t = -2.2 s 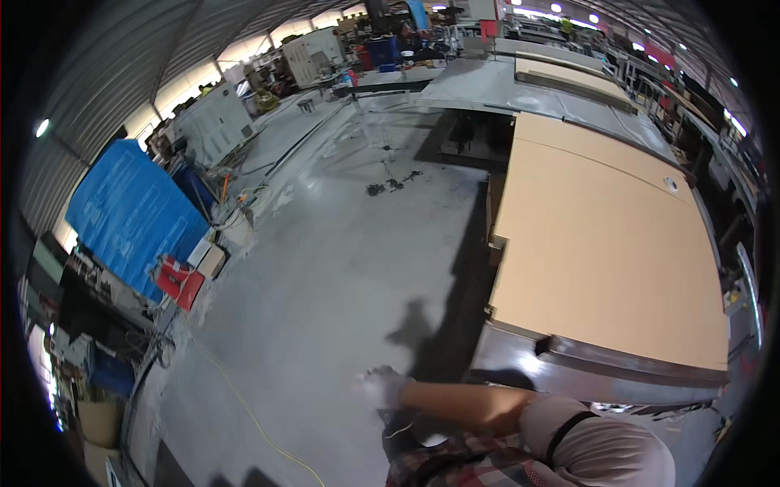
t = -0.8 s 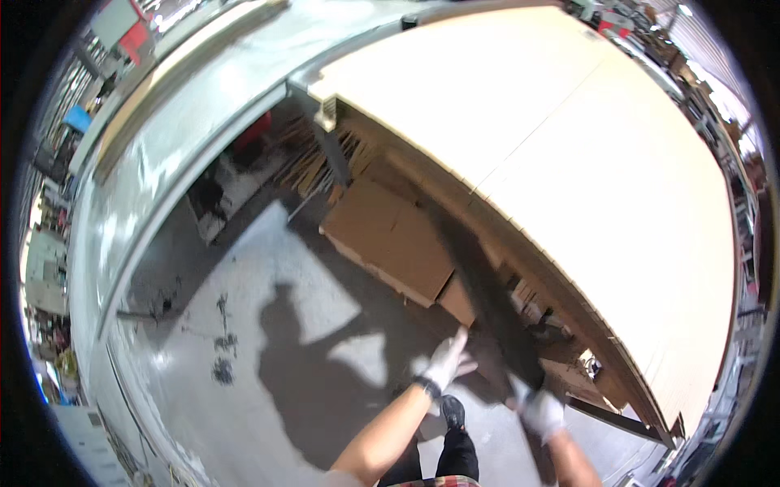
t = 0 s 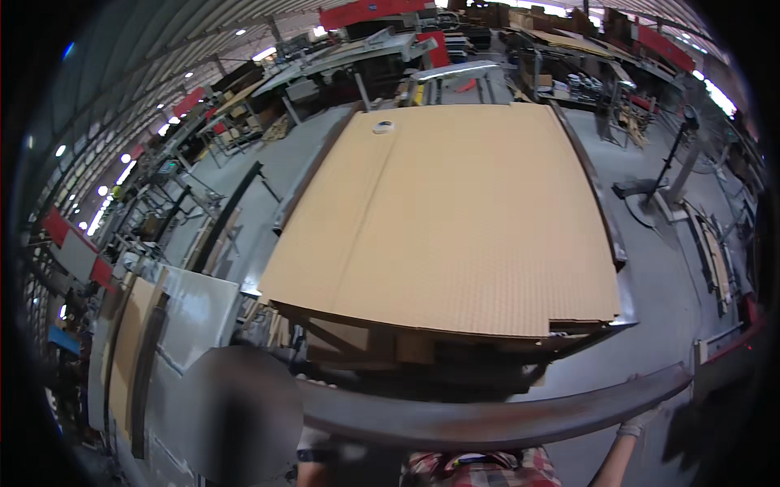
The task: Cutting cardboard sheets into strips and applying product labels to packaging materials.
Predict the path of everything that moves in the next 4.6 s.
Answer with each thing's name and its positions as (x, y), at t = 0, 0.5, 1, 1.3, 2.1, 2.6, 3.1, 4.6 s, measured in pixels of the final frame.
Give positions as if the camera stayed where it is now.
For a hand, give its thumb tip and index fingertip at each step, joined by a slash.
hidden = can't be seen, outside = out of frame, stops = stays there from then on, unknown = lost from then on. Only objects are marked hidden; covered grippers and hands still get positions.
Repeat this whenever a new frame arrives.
long steel bar: (469, 424) (443, 345) (448, 323) (452, 323) (423, 297) (461, 276) (510, 270) (529, 351)
left hand: (267, 403)/(297, 377) (283, 309)/(304, 304) (243, 279)/(243, 285) (245, 272)/(254, 277) (248, 260)/(246, 264) (246, 239)/(257, 244) (281, 219)/(281, 230) (306, 183)/(294, 191)
right hand: (659, 403)/(657, 385) (617, 341)/(603, 332) (651, 306)/(655, 314) (654, 307)/(656, 315) (667, 292)/(666, 301) (640, 278)/(631, 284) (641, 265)/(646, 272) (589, 185)/(609, 201)

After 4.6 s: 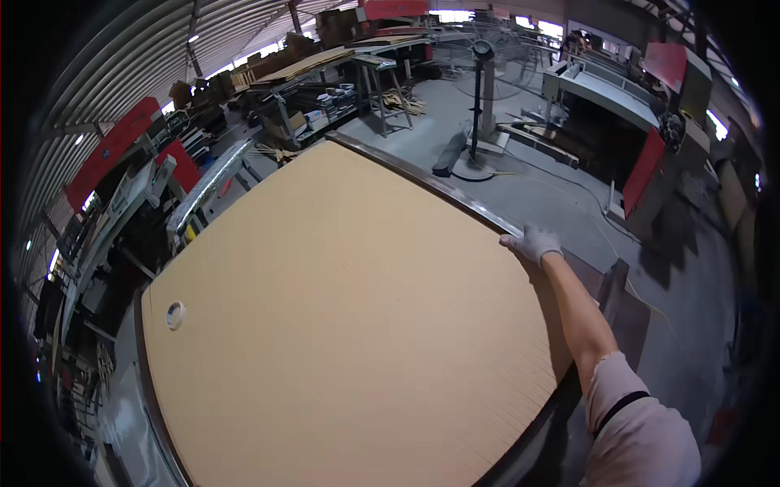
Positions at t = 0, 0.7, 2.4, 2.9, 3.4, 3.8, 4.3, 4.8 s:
long steel bar: (555, 408) outside (511, 476) (538, 432) (594, 432) (634, 437) hidden hidden
right hand: (507, 238)/(531, 231) (651, 282)/(653, 270) (630, 246)/(630, 243) (608, 269)/(617, 256) (655, 291)/(660, 281) (704, 351)/(696, 346) (598, 425)/(590, 419) (652, 305)/(643, 303)

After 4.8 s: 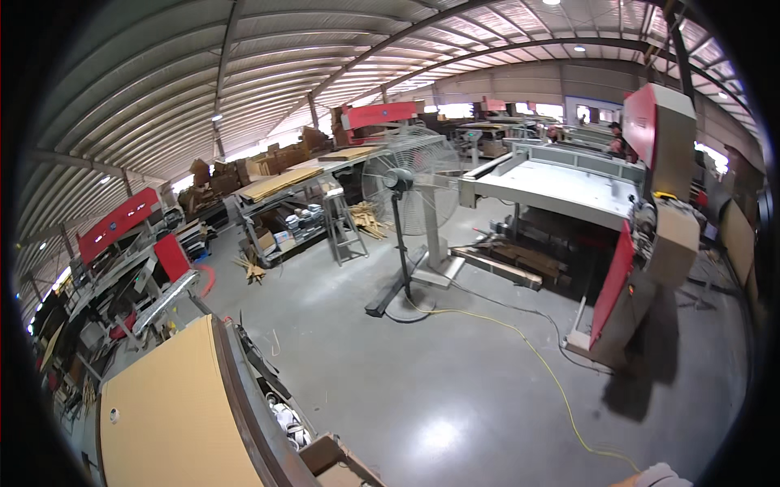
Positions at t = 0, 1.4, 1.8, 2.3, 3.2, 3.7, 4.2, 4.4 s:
bunch of product labels: hidden hidden hidden hidden (199, 309) (195, 320) (191, 333) (196, 328)
left hand: outside (297, 313)/(301, 314) (270, 309)/(274, 312) (247, 324)/(245, 326) (198, 310)/(197, 317) (213, 335)/(218, 337) (206, 339)/(204, 347) (202, 333)/(202, 343)
right hand: outside (301, 327)/(302, 329) (268, 303)/(266, 305) (229, 294)/(228, 300) (196, 311)/(197, 320) (190, 319)/(194, 323) (188, 331)/(191, 336) (190, 329)/(193, 334)

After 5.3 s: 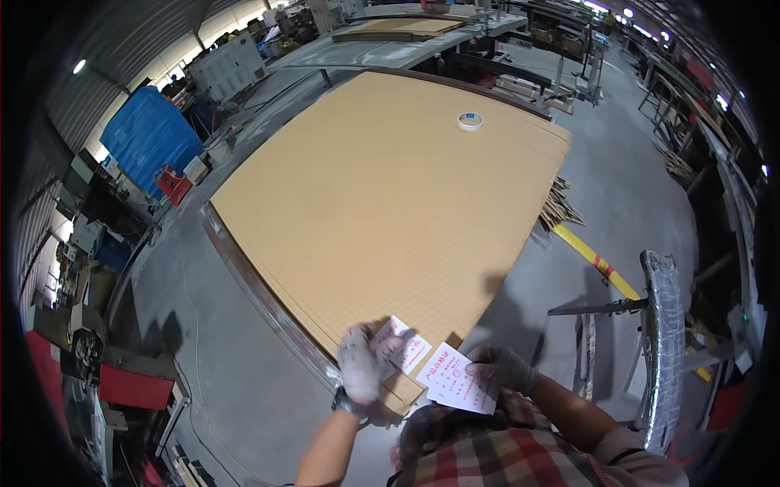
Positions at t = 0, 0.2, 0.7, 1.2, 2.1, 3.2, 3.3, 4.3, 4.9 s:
bunch of product labels: (458, 379) (461, 385) (468, 368) (489, 337) (485, 293) (523, 290) (522, 289) (528, 280) (530, 270)
white label with red print: hidden hidden hidden hidden hidden (473, 278) (473, 279) (436, 276) (436, 276)
white label with red print: hidden hidden hidden hidden hidden hidden hidden (475, 222) (470, 206)
left hand: (405, 345)/(383, 341) (445, 380)/(434, 368) (438, 350)/(431, 341) (462, 319)/(447, 302) (485, 302)/(470, 297) (455, 261)/(451, 258) (460, 264)/(456, 259) (461, 229)/(448, 232) (492, 227)/(487, 233)
right hand: (469, 371)/(464, 370) (469, 371)/(466, 371) (474, 358)/(467, 357) (492, 321)/(488, 327) (501, 305)/(494, 302) (532, 277)/(525, 280) (530, 275)/(523, 277) (530, 268)/(529, 274) (539, 263)/(531, 266)

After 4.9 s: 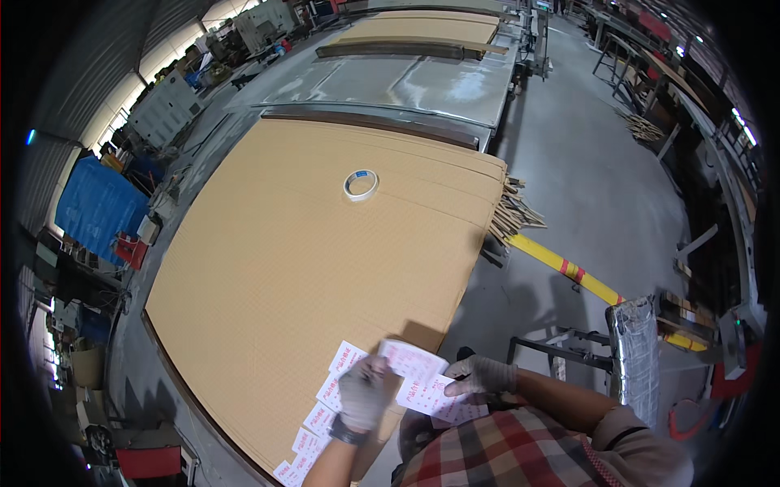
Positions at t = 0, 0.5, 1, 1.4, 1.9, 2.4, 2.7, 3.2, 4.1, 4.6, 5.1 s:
bunch of product labels: (439, 397) (452, 363) (445, 350) (436, 357) (443, 367) (445, 354) (456, 352) (460, 333) (471, 300) (450, 279) (474, 289)
white label with red print: (412, 362) (379, 318) (368, 329) (362, 311) (388, 285) stops
left hand: (381, 363)/(380, 364) (414, 370)/(386, 350) (417, 379)/(379, 355) (380, 361)/(346, 345) (378, 392)/(365, 358) (423, 354)/(402, 340) (430, 341)/(411, 318) (385, 298)/(368, 298) (437, 294)/(436, 298) (431, 290)/(425, 282) (414, 282)/(415, 288)
right hand: (448, 392)/(442, 386) (464, 357)/(464, 358) (457, 344)/(463, 350) (445, 355)/(448, 357) (441, 357)/(408, 349) (451, 352)/(452, 352) (453, 346)/(451, 349) (470, 329)/(468, 333) (489, 296)/(482, 301) (473, 295)/(470, 294) (485, 280)/(483, 296)

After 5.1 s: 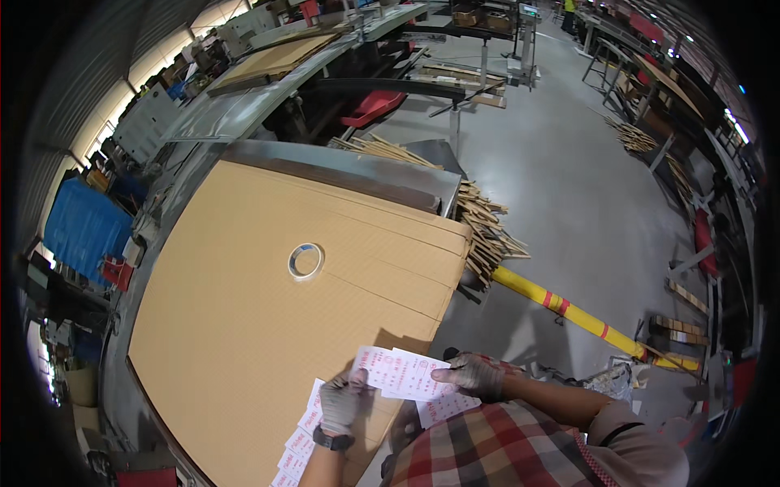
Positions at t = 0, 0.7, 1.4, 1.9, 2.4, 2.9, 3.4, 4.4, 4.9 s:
bunch of product labels: (425, 381) (445, 388) (441, 366) (464, 370) (445, 325) (460, 306) (464, 281) (479, 262) (477, 238)
white label with red print: (378, 368) (350, 363) stops
white label with red print: hidden (418, 369) (423, 359) (373, 337) stops
white label with red print: hidden hidden hidden (414, 337) (396, 315) stops
white label with red print: hidden hidden hidden hidden hidden (425, 302) (375, 280) (390, 286) (390, 286)
left hand: (363, 372)/(366, 373) (400, 377)/(394, 384) (402, 354)/(400, 361) (400, 335)/(384, 344) (435, 323)/(406, 309) (413, 289)/(407, 282) (419, 277)/(397, 265) (457, 260)/(436, 245) (416, 240)/(391, 242)
right hand: (437, 375)/(436, 385) (444, 359)/(436, 371) (456, 354)/(447, 364) (462, 355)/(454, 358) (450, 312)/(445, 316) (450, 288)/(444, 290) (471, 267)/(466, 274) (471, 250)/(466, 257) (487, 233)/(474, 229)

